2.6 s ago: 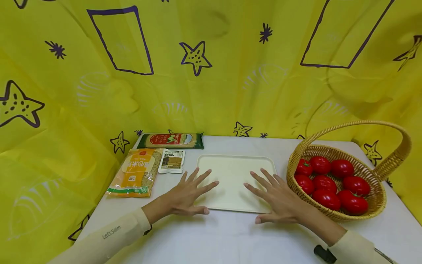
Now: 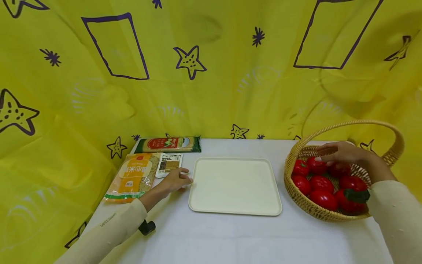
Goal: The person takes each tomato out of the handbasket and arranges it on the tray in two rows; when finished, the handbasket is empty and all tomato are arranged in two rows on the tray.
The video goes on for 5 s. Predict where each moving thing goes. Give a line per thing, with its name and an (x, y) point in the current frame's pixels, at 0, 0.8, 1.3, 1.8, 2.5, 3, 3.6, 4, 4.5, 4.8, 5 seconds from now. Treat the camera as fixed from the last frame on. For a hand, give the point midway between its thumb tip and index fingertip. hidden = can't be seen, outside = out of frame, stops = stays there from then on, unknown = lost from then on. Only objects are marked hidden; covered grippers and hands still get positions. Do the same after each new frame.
red tomato: (317, 166) (316, 164) (316, 164) (316, 164) (316, 163) (318, 161) (321, 158) (323, 159) (325, 166) (317, 174) (310, 177)
right hand: (321, 155) (317, 161) (317, 162) (317, 162) (317, 163) (319, 158) (322, 154) (324, 157) (326, 164) (319, 172) (312, 175)

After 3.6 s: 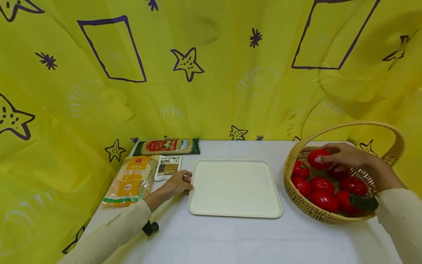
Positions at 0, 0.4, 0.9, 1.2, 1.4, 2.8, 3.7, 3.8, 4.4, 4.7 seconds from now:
red tomato: (320, 159) (322, 160) (324, 168) (317, 176) (310, 180) (244, 178) (229, 166) (227, 166) (221, 166) (219, 164)
right hand: (322, 155) (323, 157) (326, 165) (318, 173) (312, 177) (244, 177) (225, 164) (224, 162) (220, 163) (217, 162)

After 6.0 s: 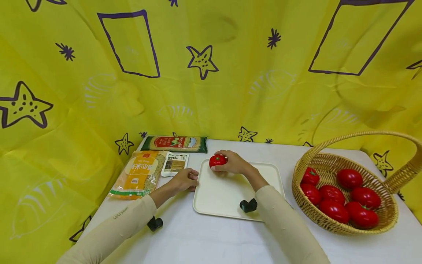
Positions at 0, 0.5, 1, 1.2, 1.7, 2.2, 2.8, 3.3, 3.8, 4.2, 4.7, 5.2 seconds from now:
red tomato: (218, 163) (215, 162) (211, 163) stops
right hand: (217, 162) (214, 161) (211, 161) (211, 161) (212, 161) (215, 157) (223, 156) (242, 172) (275, 191) (308, 195) (324, 175) (316, 168)

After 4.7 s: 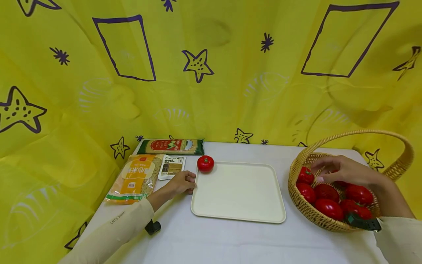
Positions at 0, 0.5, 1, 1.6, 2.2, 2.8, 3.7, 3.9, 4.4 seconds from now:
red tomato: (305, 176) (305, 176) (305, 176) (306, 175) (306, 175) (307, 175) (313, 172) (315, 173) (317, 175)
right hand: (318, 174) (311, 167) (308, 170) (307, 172) (306, 174) (308, 174) (314, 169) stops

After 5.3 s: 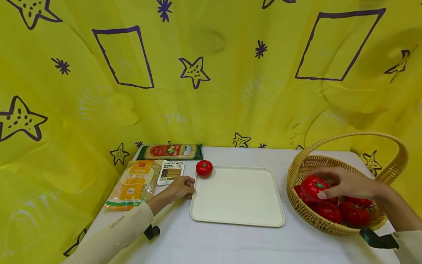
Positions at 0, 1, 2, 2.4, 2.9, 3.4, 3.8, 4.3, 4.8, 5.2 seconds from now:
red tomato: (315, 188) (291, 201) (262, 198) (252, 196) (244, 194) (240, 193) (234, 187) (229, 179) (225, 174) (225, 172)
right hand: (318, 186) (292, 200) (262, 194) (252, 192) (245, 190) (241, 192) (236, 187) (230, 180) (226, 173) (226, 171)

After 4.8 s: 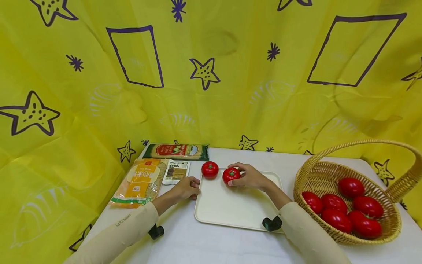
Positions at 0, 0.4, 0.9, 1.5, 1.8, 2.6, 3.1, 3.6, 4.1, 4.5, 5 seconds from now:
right hand: (232, 176) (231, 173) (232, 170) (230, 169) (229, 170) (232, 167) (235, 164) (238, 172) (256, 183) (278, 192) (314, 197)

